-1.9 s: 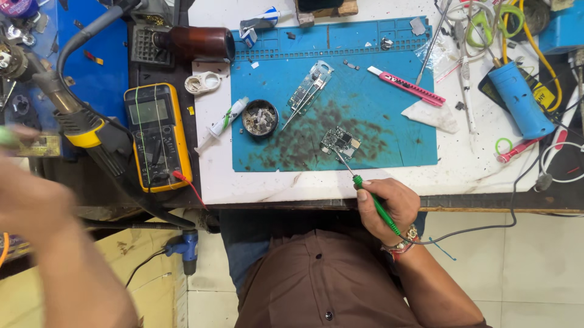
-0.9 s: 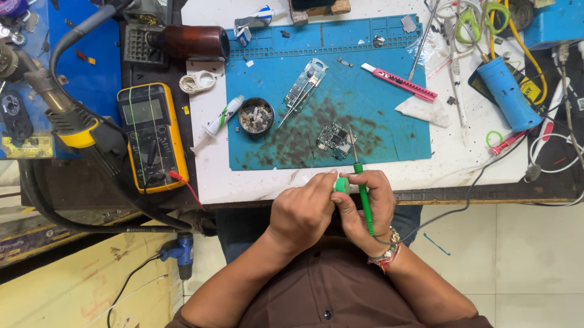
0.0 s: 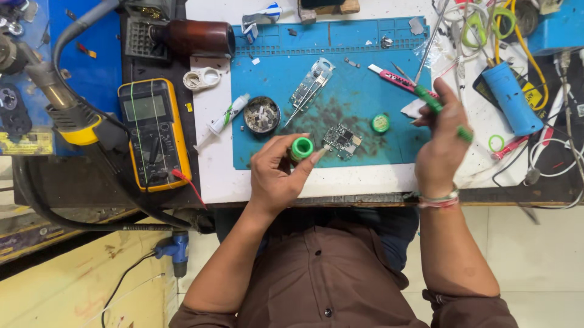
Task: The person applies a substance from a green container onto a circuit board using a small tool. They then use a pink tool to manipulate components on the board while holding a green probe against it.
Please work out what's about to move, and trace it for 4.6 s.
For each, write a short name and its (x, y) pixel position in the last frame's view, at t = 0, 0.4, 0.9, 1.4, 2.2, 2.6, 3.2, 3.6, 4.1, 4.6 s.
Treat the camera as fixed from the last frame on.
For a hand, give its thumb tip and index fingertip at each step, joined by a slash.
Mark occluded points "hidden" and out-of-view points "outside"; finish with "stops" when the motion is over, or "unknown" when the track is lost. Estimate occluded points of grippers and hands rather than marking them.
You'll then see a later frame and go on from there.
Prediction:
green soldering iron: (431, 100) (405, 57) (377, 73) stops
small green container: (301, 149) (308, 155) (312, 151) (311, 155) (309, 158) (312, 158) (318, 165) (313, 165) (304, 157) (305, 157)
thin metal spatula: (432, 41) (432, 41) (432, 41) (439, 75) (451, 126) (377, 176) (366, 165) (373, 157) (370, 170) (381, 178)
left hand: (319, 156)/(310, 138) (323, 161)/(313, 141) (325, 161)/(315, 139) (319, 160)/(313, 137) (318, 160)/(312, 137) (318, 161)/(313, 138) (315, 170)/(315, 148) (312, 167)/(310, 148) (313, 159)/(301, 140) (317, 158)/(303, 140)
right hand: (442, 104)/(436, 82) (438, 63)/(399, 62) (439, 67)/(443, 60) (452, 29)/(455, 15) (425, 115)/(427, 112) (357, 172)/(360, 165) (343, 167)/(344, 160) (356, 162)/(357, 157) (372, 171)/(372, 166) (378, 183)/(379, 171)

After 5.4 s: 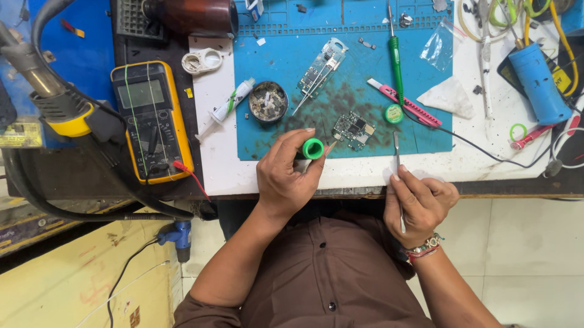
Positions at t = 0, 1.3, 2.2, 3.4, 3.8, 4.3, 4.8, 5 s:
small green container: (311, 149) (317, 154) (321, 161) (315, 159) (312, 155) (323, 169) (320, 166) (322, 164)
thin metal spatula: (400, 182) (448, 201) (362, 195) (369, 196) (366, 187) (385, 183) (372, 201) (371, 204)
left hand: (327, 153)/(312, 133) (330, 157)/(317, 137) (321, 161)/(324, 142) (322, 158)/(313, 143) (317, 156)/(310, 138) (325, 175)/(333, 153) (319, 171)/(329, 151) (320, 169)/(329, 148)
right hand: (392, 183)/(393, 176) (447, 193)/(438, 186) (353, 196)/(350, 183) (352, 185)/(351, 175) (348, 179)/(345, 169) (373, 190)/(361, 178) (365, 204)/(345, 189) (364, 205)/(344, 190)

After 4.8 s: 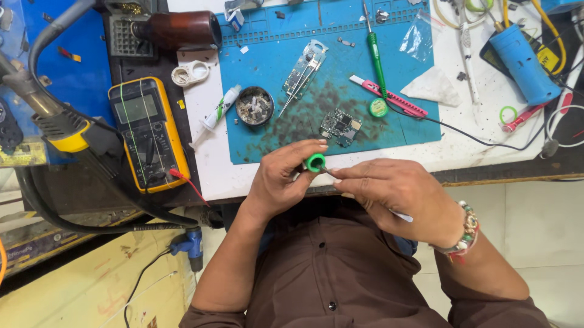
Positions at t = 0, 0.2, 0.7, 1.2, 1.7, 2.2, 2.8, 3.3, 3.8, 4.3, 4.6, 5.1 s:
green container cap: (378, 108) (378, 108) (378, 108) (378, 108) (378, 108) (378, 108) (378, 108) (378, 108) (378, 108) (378, 108) (355, 126) (315, 160)
thin metal spatula: (365, 194) (364, 198) (362, 196) (367, 194) (362, 193) (413, 183) (397, 177) (406, 179) (413, 198) (441, 116) (462, 52) (462, 52)
left hand: (315, 169)/(323, 148) (316, 166)/(323, 145) (316, 163)/(321, 142) (316, 164)/(322, 143) (315, 164)/(322, 143) (326, 160)/(320, 138) (327, 160)/(319, 139) (327, 161)/(317, 140) (327, 164)/(318, 142) (327, 164)/(317, 142) (327, 164)/(317, 142) (320, 166)/(316, 143)
right hand: (360, 198)/(337, 184) (359, 199)/(336, 184) (351, 195)/(337, 181) (357, 195)/(338, 179) (353, 197)/(336, 183) (404, 177)/(406, 169) (391, 174)/(393, 168) (401, 175)/(404, 169) (411, 186)/(411, 183) (462, 98)/(481, 64) (386, 121)/(371, 101) (328, 171)/(311, 147)

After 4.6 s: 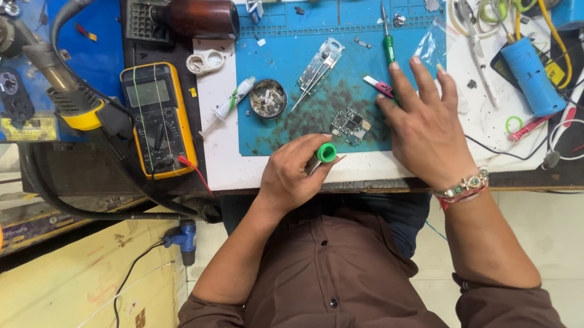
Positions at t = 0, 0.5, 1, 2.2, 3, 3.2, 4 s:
green soldering iron: (390, 50) (390, 50) (390, 50) (390, 50) (534, 52) hidden hidden
small green container: (325, 154) (323, 156) (323, 155) (326, 160) (292, 140) (296, 140) (298, 142)
green container cap: (370, 124) (328, 154) (328, 152) (331, 155) (293, 136) (297, 134) (299, 137)
left hand: (337, 160)/(328, 138) (329, 161)/(327, 138) (326, 164)/(323, 136) (330, 164)/(326, 137) (306, 140)/(292, 118) (310, 140)/(297, 118) (314, 144)/(298, 120)
right hand: (396, 121)/(382, 100) (339, 166)/(324, 141) (328, 167)/(338, 149) (331, 152)/(344, 142) (529, 71)/(516, 36) unknown

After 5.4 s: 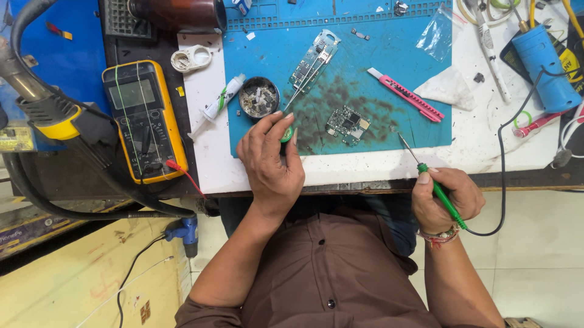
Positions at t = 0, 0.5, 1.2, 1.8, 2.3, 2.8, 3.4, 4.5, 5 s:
green soldering iron: (435, 187) (451, 181) (396, 177) (391, 179) stops
left hand: (294, 139)/(290, 116) (320, 152)/(311, 135) (343, 160)/(341, 148) (340, 154)/(333, 141) (336, 154)/(330, 134) stops
right hand: (427, 171)/(434, 171) (445, 171)/(448, 164) (384, 165)/(392, 160) (378, 169)/(385, 164) (371, 169)/(378, 165) (371, 169)/(377, 165) (371, 169)/(379, 164) (372, 170)/(378, 167) (376, 168)/(384, 164)

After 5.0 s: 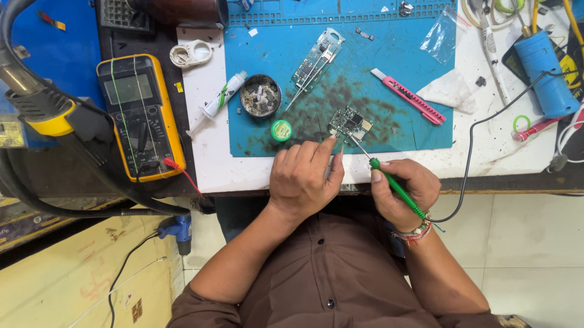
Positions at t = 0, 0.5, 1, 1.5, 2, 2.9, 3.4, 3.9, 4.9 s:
green soldering iron: (390, 179) (412, 172) (414, 112) (403, 159) (392, 168) (393, 163) (405, 155) (404, 162) (412, 156)
small green container: (281, 133) (281, 133) (281, 133) (281, 133) (281, 133) (281, 133) (260, 113) (264, 116) (264, 116)
green container cap: (281, 130) (281, 130) (281, 130) (281, 130) (281, 130) (281, 130) (258, 110) (263, 114) (263, 114)
pink utility knife: (410, 97) (410, 97) (400, 96) (375, 150) (366, 158) (366, 162) (374, 155) (361, 160) (339, 187)
white flux syringe: (219, 100) (224, 92) (256, 151) (293, 159) (295, 160) (297, 164) (255, 134) (242, 124) (242, 124)
round black tin of scraps: (260, 97) (260, 97) (260, 97) (260, 97) (260, 97) (260, 97) (252, 84) stops
left hand: (338, 156)/(333, 135) (227, 114)/(202, 91) (250, 158)/(238, 148) (288, 167)/(279, 152) (289, 167)/(281, 153) (292, 166)/(284, 154) (245, 147)/(240, 127) (331, 186)/(325, 165) (349, 229)/(347, 172)
right hand: (377, 169)/(385, 165) (397, 164)/(404, 151) (398, 109)/(404, 93) (379, 152)/(391, 149) (365, 158)/(378, 154) (370, 165)/(375, 154) (381, 162)/(389, 144) (366, 174)/(396, 147) (372, 173)/(415, 131)

